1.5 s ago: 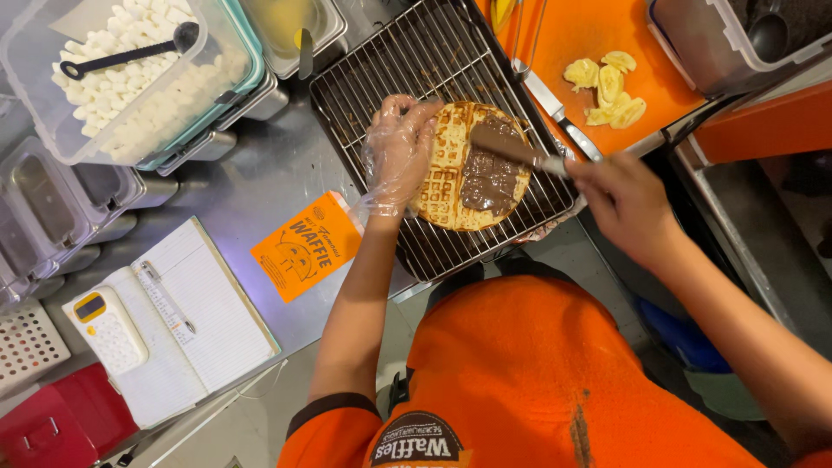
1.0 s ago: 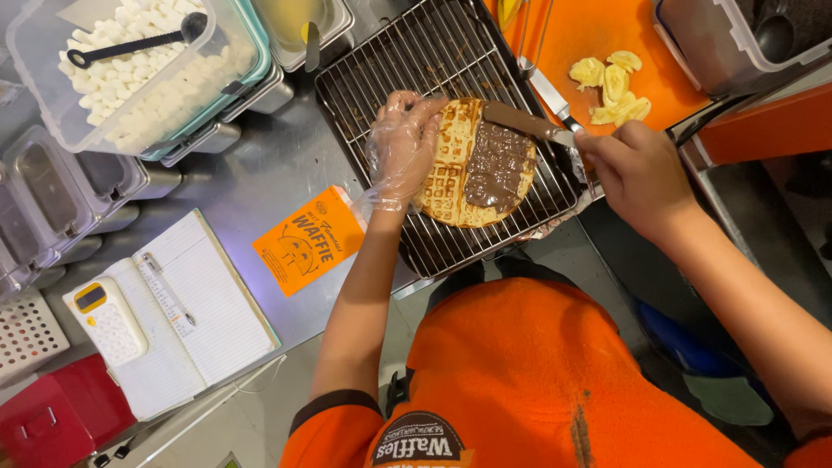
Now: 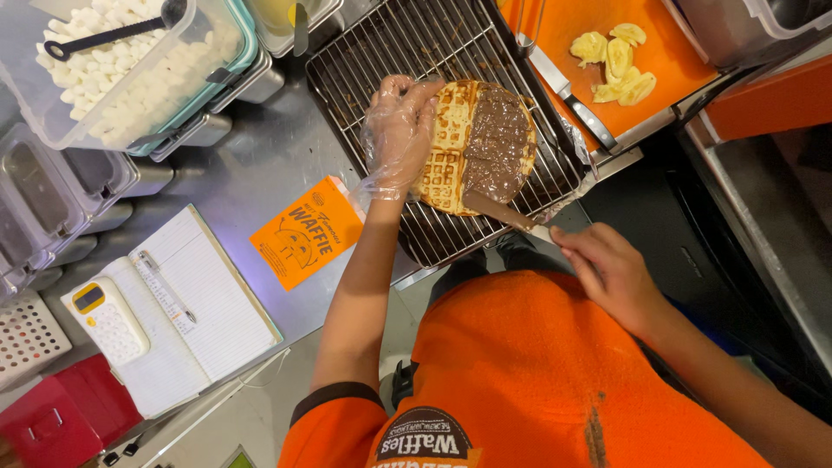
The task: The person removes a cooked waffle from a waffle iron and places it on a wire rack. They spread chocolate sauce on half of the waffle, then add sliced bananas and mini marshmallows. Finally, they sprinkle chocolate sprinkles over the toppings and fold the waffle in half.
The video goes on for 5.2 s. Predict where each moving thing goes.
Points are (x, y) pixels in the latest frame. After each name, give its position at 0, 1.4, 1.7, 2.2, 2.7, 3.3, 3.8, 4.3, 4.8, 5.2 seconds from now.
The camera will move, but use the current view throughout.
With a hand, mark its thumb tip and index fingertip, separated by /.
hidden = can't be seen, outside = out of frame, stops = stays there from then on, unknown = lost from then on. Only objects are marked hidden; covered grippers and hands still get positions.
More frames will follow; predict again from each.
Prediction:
chocolate-coated spreading spatula: (520, 221) (540, 199) (542, 94) outside hidden hidden hidden hidden hidden hidden
black-handled knife: (567, 95) (567, 95) (567, 95) (567, 95) (567, 95) (609, 146) (676, 188) (690, 178) (678, 168) (631, 171)
banana slice: hidden hidden hidden hidden hidden hidden hidden hidden (532, 73) (504, 88)
left hand: (432, 104)/(439, 86) (433, 101)/(440, 83) (433, 103)/(440, 85) (434, 99)/(441, 81) (439, 97)/(445, 80) (445, 62)/(447, 38) (613, 65)/(636, 58) (631, 51)/(639, 40) (531, 47)/(535, 44) (503, 79)/(502, 74)
right hand: (569, 253)/(557, 233) (608, 223)/(588, 203) (597, 125)/(584, 105) (660, 12)/(659, 5) outside (639, 190)/(636, 174) (691, 228)/(670, 219) (702, 215)/(684, 204) (691, 205)/(672, 193) (651, 207)/(632, 198)

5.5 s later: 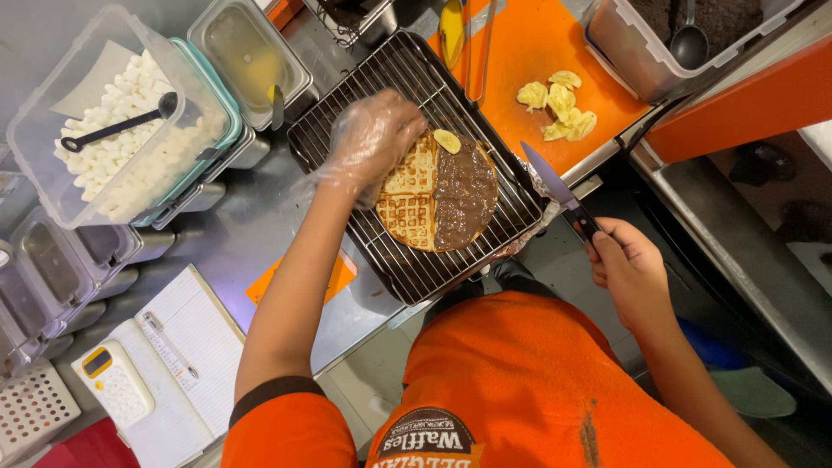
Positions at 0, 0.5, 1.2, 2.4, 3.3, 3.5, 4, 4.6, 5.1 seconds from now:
black-handled knife: (571, 204) (549, 195) (602, 201) (614, 206) (622, 198) (633, 200) (555, 204) (503, 238) (619, 212)
round waffle half spread with chocolate: (435, 191) (446, 207) (403, 203) (413, 190) stops
banana slice: (447, 140) (430, 159) (369, 162) (400, 238) hidden hidden (403, 239) stops
banana slice: hidden hidden hidden hidden hidden (590, 110) (388, 218) (381, 240) (386, 231)
left hand: (428, 134)/(420, 125) (404, 181)/(392, 170) (347, 190)/(352, 187) (467, 213)/(479, 194) (593, 119)/(596, 113) (580, 100)/(574, 90) (377, 218)/(375, 204) (376, 214)/(369, 223) (395, 192)/(399, 188)
right hand: (597, 234)/(581, 228) (578, 222)/(561, 215) (628, 233)/(615, 219) (629, 240)/(624, 223) (629, 230)/(631, 211) (639, 233)/(642, 214) (580, 232)/(576, 211) (536, 260)/(528, 238) (634, 242)/(629, 225)

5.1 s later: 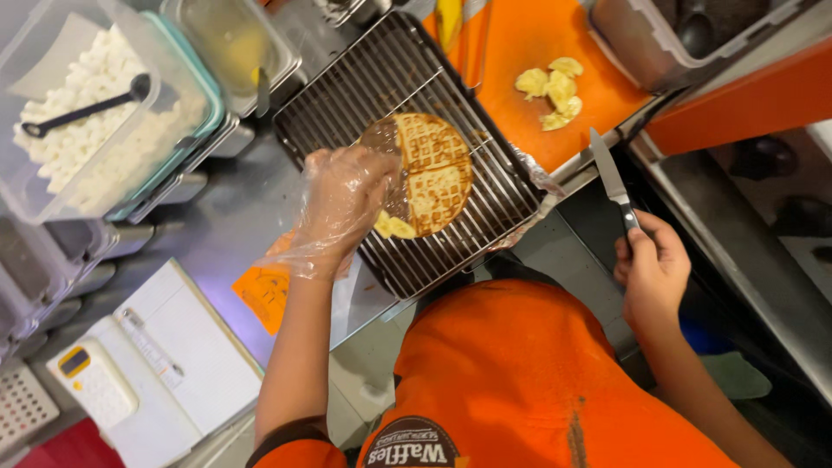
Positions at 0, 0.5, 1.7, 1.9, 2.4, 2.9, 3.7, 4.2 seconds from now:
black-handled knife: (620, 199) (608, 172) (486, 180) (452, 161) (448, 157) (593, 193) (620, 127) (585, 167)
banana slice: hidden (568, 118) (396, 142) (394, 139) (395, 131) stops
left hand: (393, 179)/(397, 175) (558, 99)/(600, 86) (397, 114)/(395, 115) (398, 105)/(396, 108) (383, 146)/(382, 145) (388, 135)/(393, 126) (563, 56)/(568, 56) (382, 108)/(382, 92)
right hand: (632, 229)/(627, 212) (624, 202)/(618, 186) (516, 200)/(508, 179) (477, 179)/(472, 157) (470, 174)/(464, 150) (607, 220)/(602, 201) (638, 155)/(630, 139) (607, 196)/(599, 170)

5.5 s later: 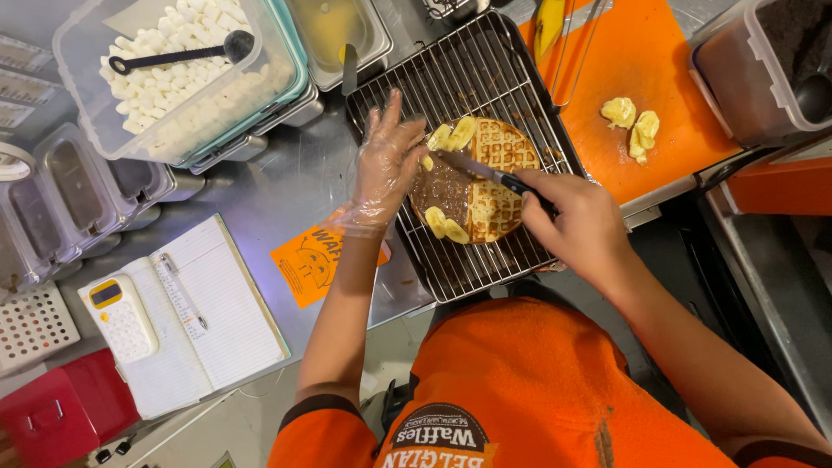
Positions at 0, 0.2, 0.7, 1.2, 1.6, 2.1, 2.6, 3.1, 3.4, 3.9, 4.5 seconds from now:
black-handled knife: (499, 177) (486, 185) (683, 212) (682, 198) (701, 208) (706, 200) (602, 216) (531, 204) (534, 200) (521, 194) (529, 193)
small bunch of banana slices: (643, 134) (643, 134) (643, 134) (646, 139) (660, 122) (660, 105) (454, 155) (443, 155) (444, 155) (442, 152) (438, 153)
left hand: (426, 148)/(422, 129) (424, 138)/(421, 122) (464, 123)/(467, 113) (641, 125)/(653, 118) (653, 123)/(655, 106) (655, 92)/(659, 89) (479, 164)/(475, 140) (465, 161)/(453, 151) (461, 161)/(453, 152) (457, 171)/(442, 143) (457, 157)/(444, 139)
right hand: (525, 198)/(521, 173) (512, 204)/(506, 179) (693, 242)/(691, 222) (697, 233)/(694, 213) (712, 241)/(710, 219) (719, 236)/(717, 211) (626, 244)/(618, 216) (559, 225)/(553, 200) (563, 224)/(559, 198) (546, 215)/(543, 191) (556, 216)/(553, 191)

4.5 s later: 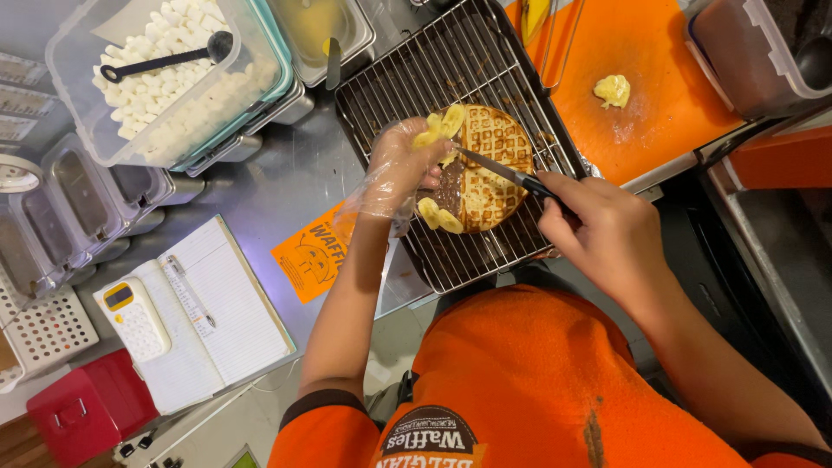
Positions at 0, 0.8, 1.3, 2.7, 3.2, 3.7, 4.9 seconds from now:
black-handled knife: (521, 179) (492, 180) (506, 193) (485, 200) (479, 199) (489, 220) (681, 149)
small bunch of banana slices: (430, 140) (406, 135) (406, 163) (413, 165) stops
left hand: (450, 144)/(438, 126) (424, 142)/(417, 135) (414, 173)/(412, 166) (405, 164)/(399, 169) (369, 189)/(390, 172) (409, 187)/(404, 178) (632, 97)/(640, 86)
right hand: (549, 203)/(545, 177) (520, 205)/(516, 181) (538, 215)/(531, 186) (514, 216)/(507, 192) (504, 215)/(499, 192) (520, 238)/(512, 212) (698, 180)/(688, 165)

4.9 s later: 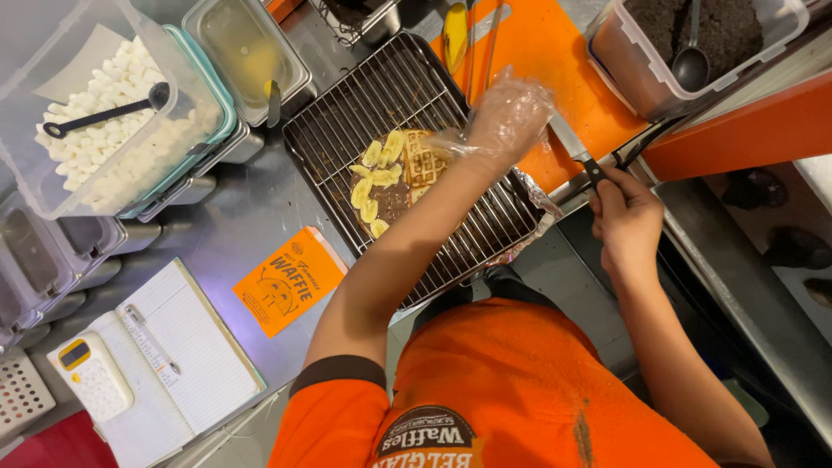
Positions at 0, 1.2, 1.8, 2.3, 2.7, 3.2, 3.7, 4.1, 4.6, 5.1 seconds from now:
black-handled knife: (584, 156) (463, 226) (442, 216) (580, 179) (569, 151) (568, 178) (455, 236) (438, 233) (437, 241) (436, 233)
banana slice: hidden (515, 108) (515, 108) (515, 108) (502, 113) (484, 119) (423, 177) (379, 218) stops
left hand: (538, 115)/(543, 104) (379, 190)/(379, 186) (365, 192)/(360, 193) (401, 157)/(396, 152) (524, 103)/(527, 101) (479, 128)/(473, 130) (386, 204)/(377, 210) (369, 216)/(368, 214) (368, 212)/(373, 211) (365, 222)/(374, 212)
right hand: (602, 182)/(593, 170) (494, 242)/(482, 220) (467, 232)/(460, 210) (595, 204)/(589, 189) (588, 177)/(581, 164) (592, 207)/(582, 187) (484, 249)/(474, 226) (470, 251)/(459, 227) (473, 261)/(459, 237) (465, 249)/(453, 227)

